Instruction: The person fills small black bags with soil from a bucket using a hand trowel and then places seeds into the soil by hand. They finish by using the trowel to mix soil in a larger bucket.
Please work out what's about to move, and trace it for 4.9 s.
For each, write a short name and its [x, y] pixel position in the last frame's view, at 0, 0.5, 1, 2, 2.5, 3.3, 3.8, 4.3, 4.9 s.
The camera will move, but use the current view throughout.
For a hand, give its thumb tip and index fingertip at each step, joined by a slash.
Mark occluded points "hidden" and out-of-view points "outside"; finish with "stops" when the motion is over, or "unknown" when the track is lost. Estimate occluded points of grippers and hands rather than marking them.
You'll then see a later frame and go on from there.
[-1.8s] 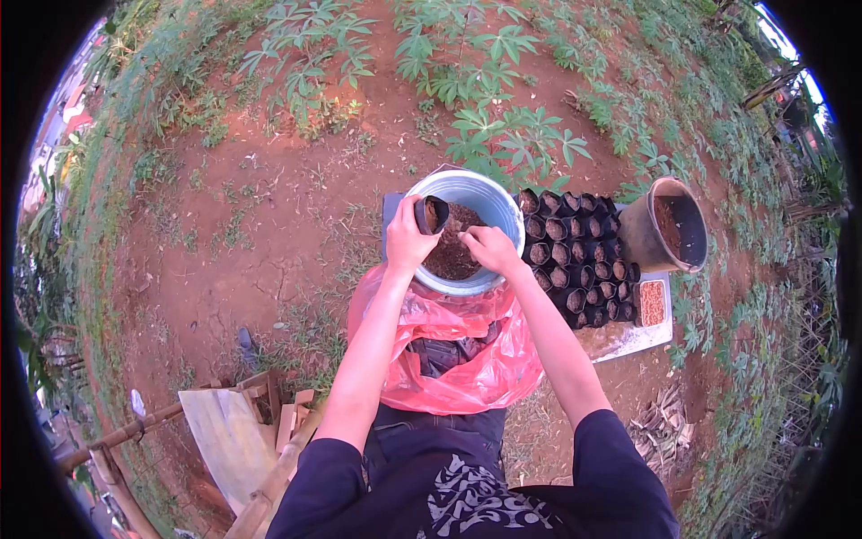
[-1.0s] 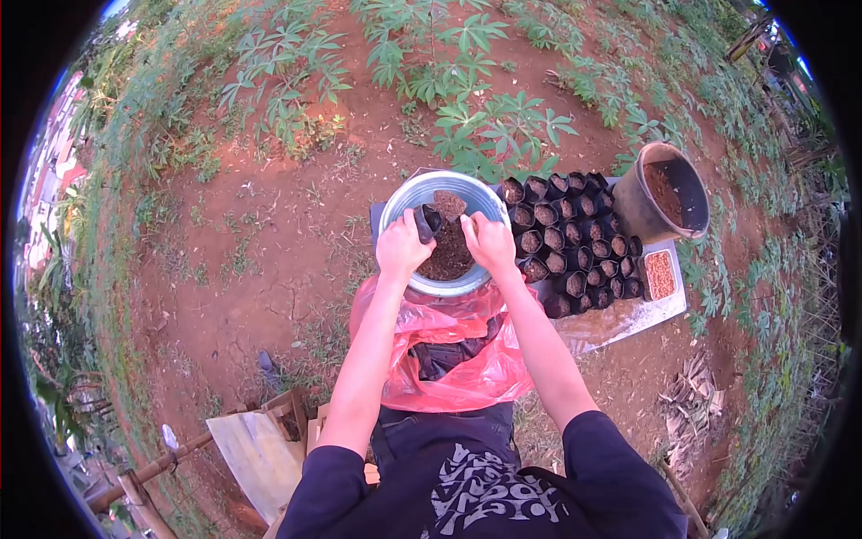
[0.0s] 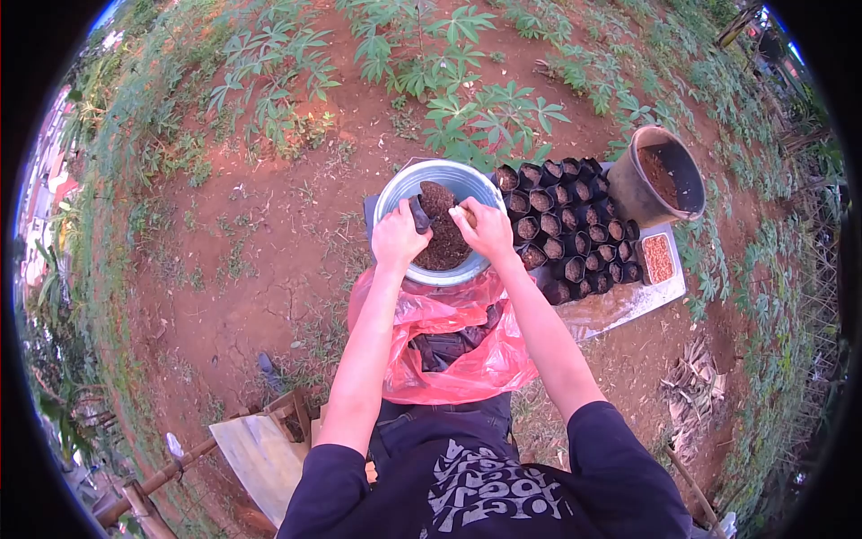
small black planting bag: [419, 214] [415, 209] [384, 210] [391, 205] [395, 207] [415, 215] [393, 208] stops
hand trowel with wooden handle: [450, 206] [457, 212] [450, 242] [443, 210] [447, 207] [446, 202] [449, 201] [447, 213] [442, 244]
left hand: [428, 230]/[403, 207] [427, 220]/[400, 203] [412, 207]/[378, 200] [413, 206]/[382, 197] [416, 210]/[385, 198] [427, 226]/[403, 204] [419, 209]/[390, 203] stops
right hand: [453, 212]/[464, 211] [457, 215]/[470, 214] [454, 245]/[464, 239] [445, 221]/[461, 225] [448, 216]/[464, 220] [452, 215]/[460, 207] [454, 210]/[462, 206] [448, 218]/[457, 214] [442, 246]/[448, 243]

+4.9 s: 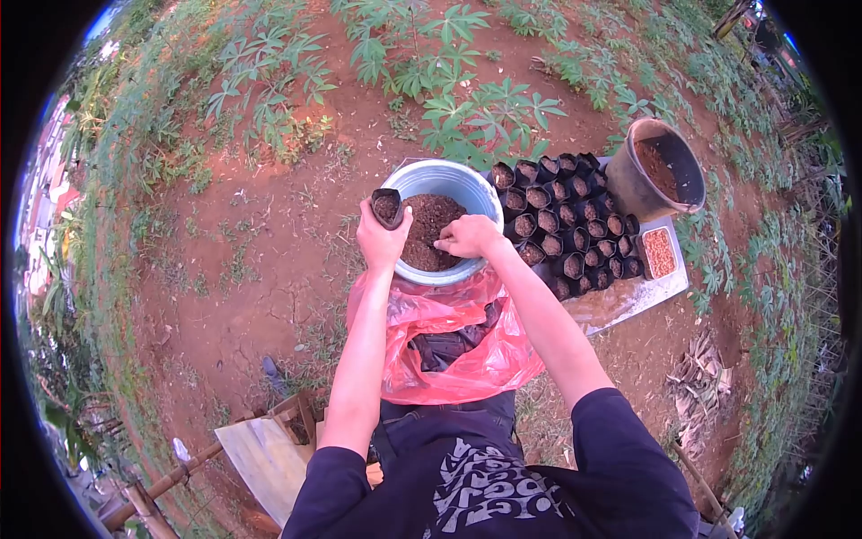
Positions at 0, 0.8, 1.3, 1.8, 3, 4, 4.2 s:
small black planting bag: [387, 208] [387, 207] [390, 208] [412, 211] [386, 208] [399, 206] [406, 207]
hand trowel with wooden handle: [438, 244] [440, 211] [441, 207] [444, 195] [435, 244] [438, 195] [442, 194]
left hand: [409, 209]/[379, 200] [409, 208]/[379, 201] [410, 211]/[381, 200] [420, 224]/[396, 207] [410, 208]/[382, 200] [419, 211]/[389, 197] [422, 214]/[393, 197]
right hand: [438, 246]/[445, 242] [443, 209]/[458, 221] [447, 207]/[462, 219] [453, 200]/[465, 206] [432, 244]/[450, 243] [447, 200]/[462, 209] [449, 200]/[462, 205]

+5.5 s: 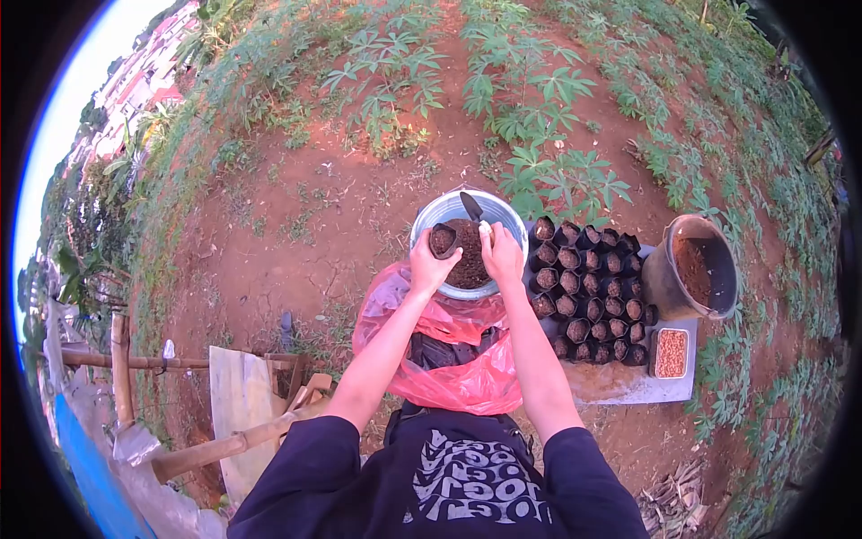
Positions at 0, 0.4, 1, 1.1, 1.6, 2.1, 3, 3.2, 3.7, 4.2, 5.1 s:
hand trowel with wooden handle: [480, 220] [477, 222] [469, 257] [464, 261] [465, 244] [475, 228] [473, 228] [479, 223] [473, 250] [465, 261] [472, 231]
right hand: [484, 229]/[493, 232] [482, 232]/[492, 235] [470, 258]/[481, 263] [466, 262]/[478, 265] [466, 243]/[478, 253] [480, 235]/[490, 244] [476, 239]/[487, 241] [481, 235]/[492, 240] [479, 253]/[487, 259] [465, 264]/[479, 266] [473, 239]/[486, 245]

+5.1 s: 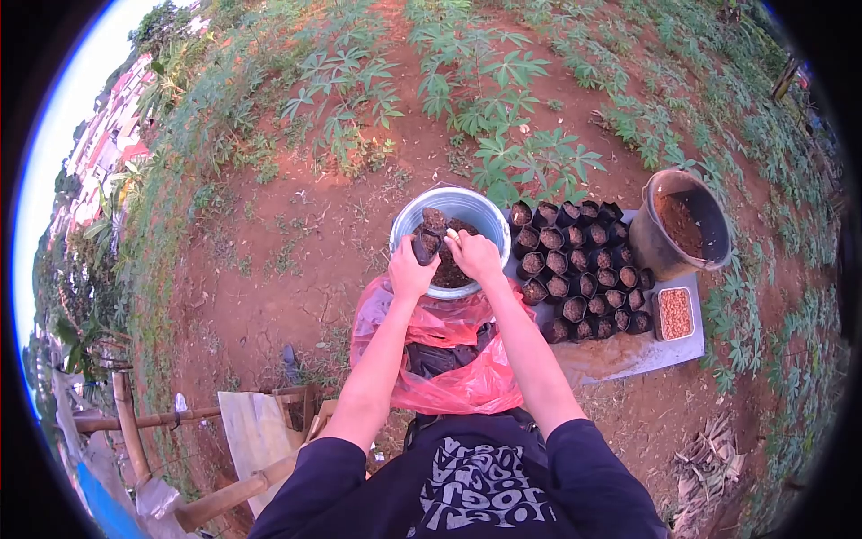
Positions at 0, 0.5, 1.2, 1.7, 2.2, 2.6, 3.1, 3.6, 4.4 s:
small black planting bag: [424, 247] [425, 245] [422, 246] [422, 244] [422, 244] [422, 243] [421, 244] [401, 241] [414, 253]
hand trowel with wooden handle: [446, 230] [446, 228] [445, 231] [451, 230] [447, 247] [455, 243] [449, 248] [450, 250] [439, 241]
left hand: [437, 255]/[415, 237] [437, 257]/[413, 238] [436, 255]/[411, 240] [435, 250]/[410, 237] [435, 249]/[411, 235] [435, 250]/[411, 237] [434, 250]/[410, 237] [421, 240]/[403, 237] [428, 256]/[401, 240]
right hand: [448, 238]/[462, 241] [448, 238]/[463, 241] [448, 243]/[462, 243] [455, 239]/[468, 239] [452, 247]/[455, 245] [458, 243]/[465, 243] [453, 250]/[460, 248] [457, 256]/[458, 248] [436, 243]/[438, 235]

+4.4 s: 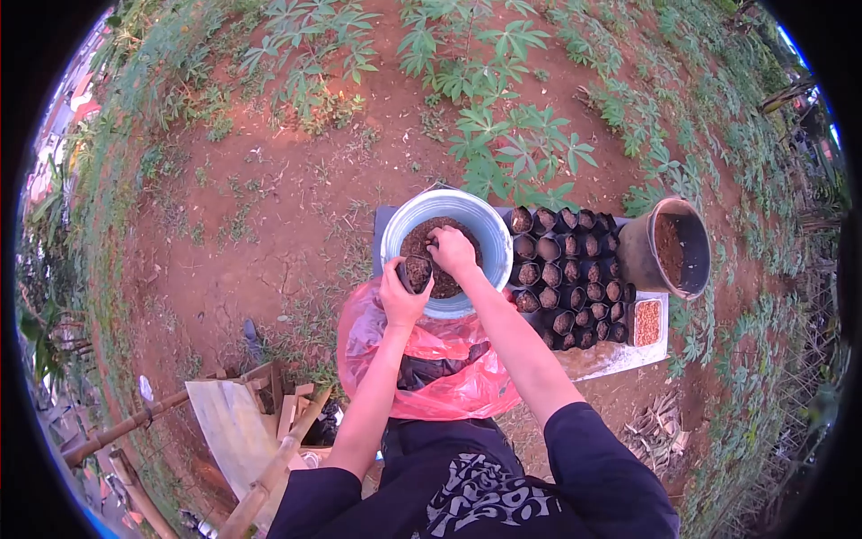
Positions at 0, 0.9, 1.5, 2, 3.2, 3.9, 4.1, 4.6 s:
small black planting bag: [415, 274] [478, 307] [613, 339] [518, 337] [426, 264] [416, 260] [412, 268] [438, 277]
hand trowel with wooden handle: [431, 243] [455, 260] [455, 260] [455, 260] [444, 227] [449, 291] [466, 282] [483, 257]
left hand: [429, 276]/[400, 259] [498, 308]/[476, 290] [623, 342]/[612, 326] [538, 332]/[516, 324] [438, 270]/[411, 247] [431, 262]/[406, 248] [432, 267]/[408, 261] [452, 281]/[429, 265]
right hand: [430, 248]/[432, 238] [561, 323]/[567, 318] [679, 338]/[687, 332] [596, 320]/[599, 318] [449, 234]/[456, 235] [449, 292]/[462, 291] [467, 283]/[473, 287] [483, 262]/[489, 269]

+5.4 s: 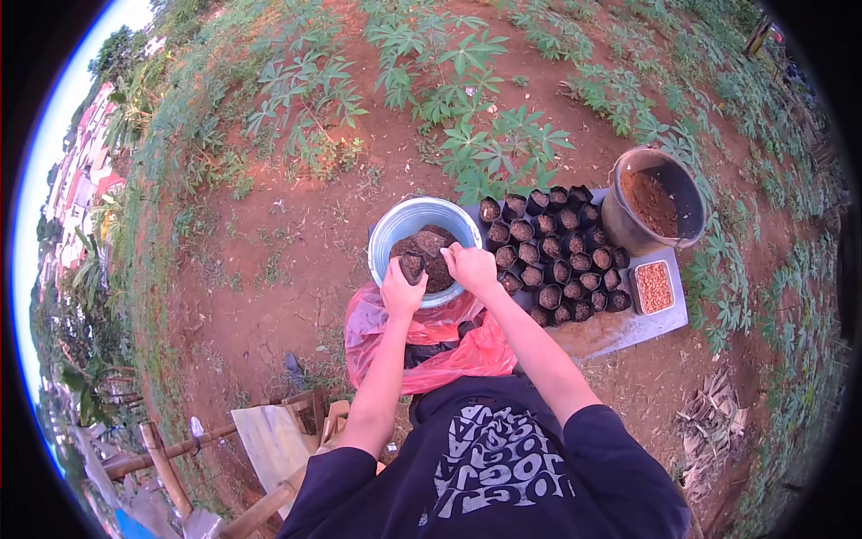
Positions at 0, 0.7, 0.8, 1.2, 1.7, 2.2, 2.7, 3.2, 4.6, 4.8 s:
hand trowel with wooden handle: [442, 251] [447, 255] [448, 256] [434, 256] [429, 254] [430, 242] [431, 248] [422, 242] [438, 258] [438, 258]
right hand: [444, 249]/[456, 254] [447, 251]/[459, 254] [448, 252]/[456, 254] [443, 259]/[446, 256] [430, 255]/[441, 261] [434, 245]/[440, 247] [431, 254]/[442, 244] [420, 244]/[419, 237] [606, 263]/[608, 257] [502, 260]/[503, 253]

